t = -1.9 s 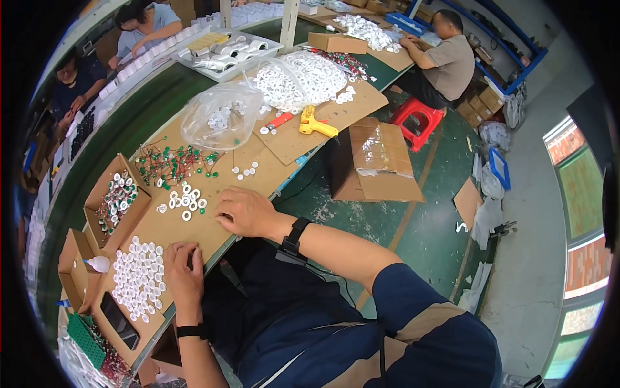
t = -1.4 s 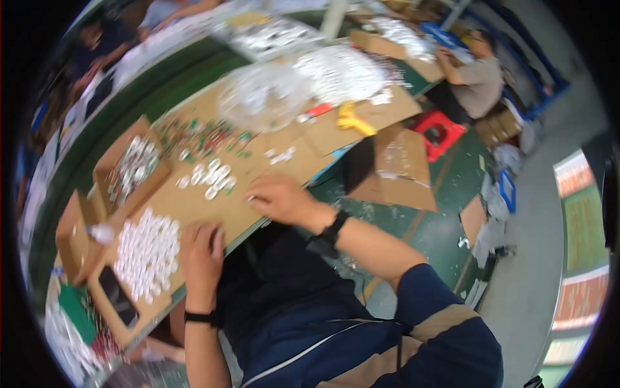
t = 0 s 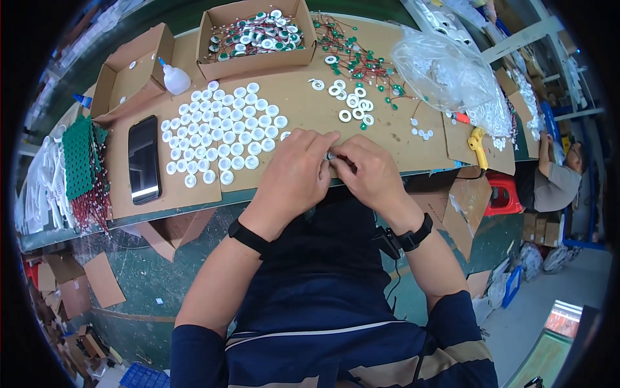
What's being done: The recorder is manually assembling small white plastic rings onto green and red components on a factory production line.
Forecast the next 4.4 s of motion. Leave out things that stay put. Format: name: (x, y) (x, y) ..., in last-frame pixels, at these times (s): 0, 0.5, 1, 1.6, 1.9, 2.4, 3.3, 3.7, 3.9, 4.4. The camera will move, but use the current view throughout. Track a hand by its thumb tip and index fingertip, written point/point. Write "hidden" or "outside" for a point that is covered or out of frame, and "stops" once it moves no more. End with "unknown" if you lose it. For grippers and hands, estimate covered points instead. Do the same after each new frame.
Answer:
white plastic ring: (329, 155) hidden hidden hidden (285, 120) stops
white plastic ring: (345, 115) (345, 115) (345, 115) (345, 115) hidden hidden (325, 152) (326, 153) (323, 154) (320, 156)
small translucent white disc: hidden hidden hidden hidden hidden hidden (379, 146) (343, 151) (329, 153) (323, 155)
left hand: (322, 163)/(335, 137) (324, 161)/(337, 135) (323, 160)/(333, 146) (285, 128)/(290, 119) (337, 133)/(344, 123) (319, 153)/(324, 148) (316, 163)/(323, 137) stops
right hand: (334, 162)/(333, 151) (344, 166)/(334, 153) (343, 164)/(336, 154) (417, 139)/(417, 131) (403, 140)/(404, 133) (369, 145)/(370, 142) (380, 149)/(378, 141) (346, 158)/(346, 148) (332, 159)/(333, 148) (330, 162)/(327, 151)

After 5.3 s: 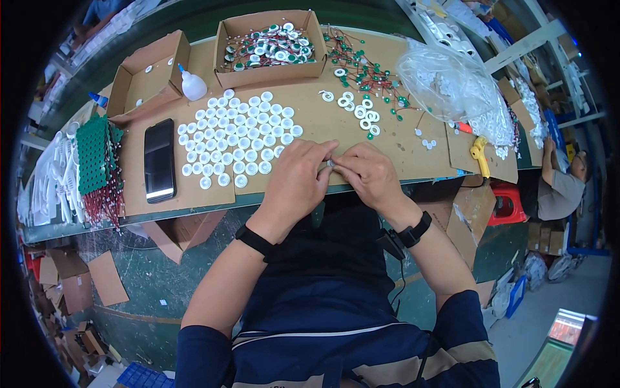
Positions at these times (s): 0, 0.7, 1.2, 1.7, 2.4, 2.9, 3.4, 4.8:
white plastic ring: (329, 163) (333, 164) hidden hidden (291, 143) stops
white plastic ring: hidden hidden hidden hidden (348, 142) (342, 150) (336, 160) (334, 166)
small translucent white disc: hidden hidden hidden hidden (376, 158) (376, 159) (380, 157) (342, 165)
left hand: (325, 170)/(333, 145) (325, 168)/(334, 147) (301, 163)/(310, 154) (335, 143)/(345, 130) (342, 150)/(344, 142) (329, 168)/(331, 162) (331, 176)/(337, 165) (329, 174)/(339, 147)
right hand: (338, 171)/(331, 158) (343, 166)/(336, 155) (407, 156)/(405, 148) (413, 135)/(413, 129) (375, 162)/(376, 152) (380, 164)/(378, 153) (382, 163)/(379, 153) (346, 170)/(346, 159)

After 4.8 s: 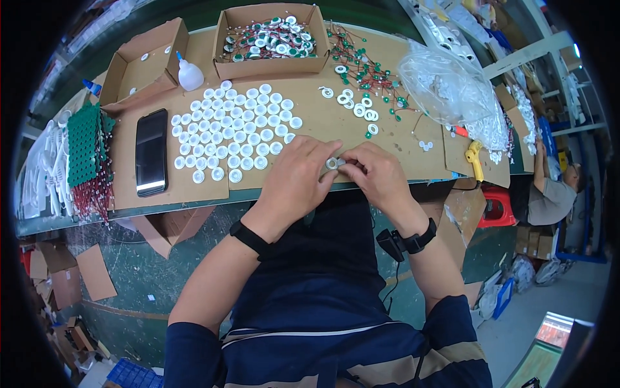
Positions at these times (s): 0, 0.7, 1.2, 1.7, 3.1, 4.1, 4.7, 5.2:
white plastic ring: (332, 163) (330, 165) (331, 164) hidden hidden hidden hidden (290, 143)
white plastic ring: (327, 92) (327, 92) (327, 92) (327, 92) (333, 145) hidden hidden (339, 153)
left hand: (326, 171)/(338, 144) (322, 169)/(338, 143) (323, 169)/(337, 143) (311, 163)/(316, 153) (325, 154)/(330, 139) (325, 156)/(334, 141) (328, 157)/(332, 147) (332, 160)/(340, 144)
right hand: (343, 168)/(344, 156) (338, 171)/(338, 161) (343, 171)/(335, 160) (396, 156)/(394, 148) (372, 159)/(373, 151) (386, 143)/(387, 139) (424, 150)/(422, 144) (376, 161)/(375, 150)

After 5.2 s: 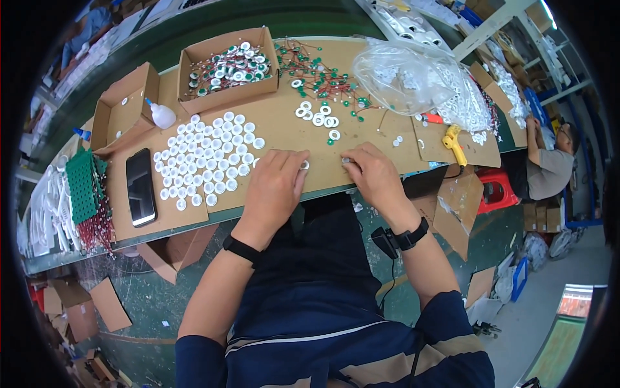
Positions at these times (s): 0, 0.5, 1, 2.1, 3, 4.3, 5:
white plastic ring: (304, 165) (306, 168) (307, 168) (306, 168) hidden hidden (270, 151)
white plastic ring: (334, 135) (334, 135) (334, 135) (334, 135) (334, 135) hidden (307, 175)
left hand: (302, 172)/(305, 155) (306, 178)/(309, 159) (305, 178)/(308, 157) (305, 180)/(308, 150) (297, 155)/(304, 144) (330, 119)/(334, 114) (306, 174)/(307, 167)
right hand: (347, 166)/(344, 155) (348, 167)/(344, 154) (342, 168)/(341, 157) (321, 174)/(309, 165) (396, 146)/(395, 140) (335, 178)/(322, 166) (350, 156)/(348, 146)

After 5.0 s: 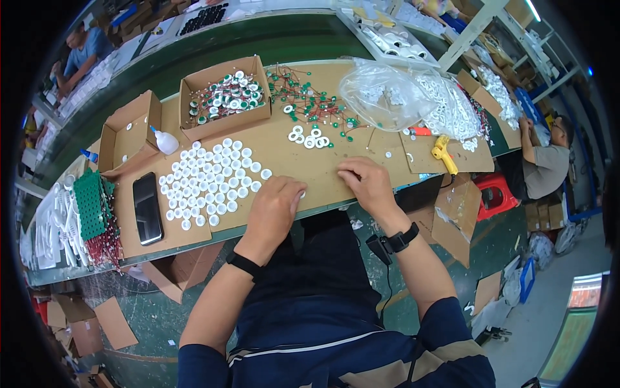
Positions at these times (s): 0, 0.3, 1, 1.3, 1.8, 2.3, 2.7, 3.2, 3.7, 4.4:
small translucent white disc: hidden (351, 169) (353, 169) (321, 183) (308, 190) (308, 192) (306, 193) (305, 193) (309, 192) hidden
left hand: (301, 193)/(302, 186) (304, 199)/(305, 188) (297, 200)/(302, 182) (296, 200)/(304, 177) (299, 200)/(305, 175) (298, 199)/(305, 174) (299, 199)/(305, 173) (300, 199)/(306, 173) (303, 198)/(310, 175) (275, 175)/(277, 165)
right hand: (342, 174)/(340, 165) (349, 171)/(348, 162) (356, 172)/(354, 163) (326, 186)/(323, 177) (312, 194)/(308, 185) (312, 195)/(308, 186) (312, 197)/(307, 187) (312, 196)/(308, 188) (320, 195)/(312, 186) (382, 161)/(382, 156)

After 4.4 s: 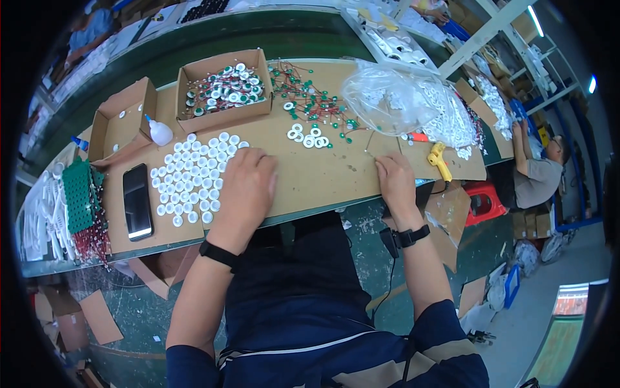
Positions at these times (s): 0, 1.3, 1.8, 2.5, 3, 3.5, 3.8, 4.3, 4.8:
small translucent white disc: hidden (331, 183) (331, 185) (298, 188) (294, 190) (294, 190) (294, 191) (293, 188) (292, 185)
left hand: (269, 174)/(273, 163) (293, 188)/(299, 182) (292, 197)/(297, 179) (290, 195)/(296, 173) stops
right hand: (376, 164)/(377, 160) (333, 188)/(329, 178) (335, 188)/(330, 177) (305, 190)/(301, 181) (303, 192)/(298, 183) (304, 192)/(298, 184) (305, 192)/(298, 184) (310, 199)/(296, 185) (309, 196)/(297, 184)

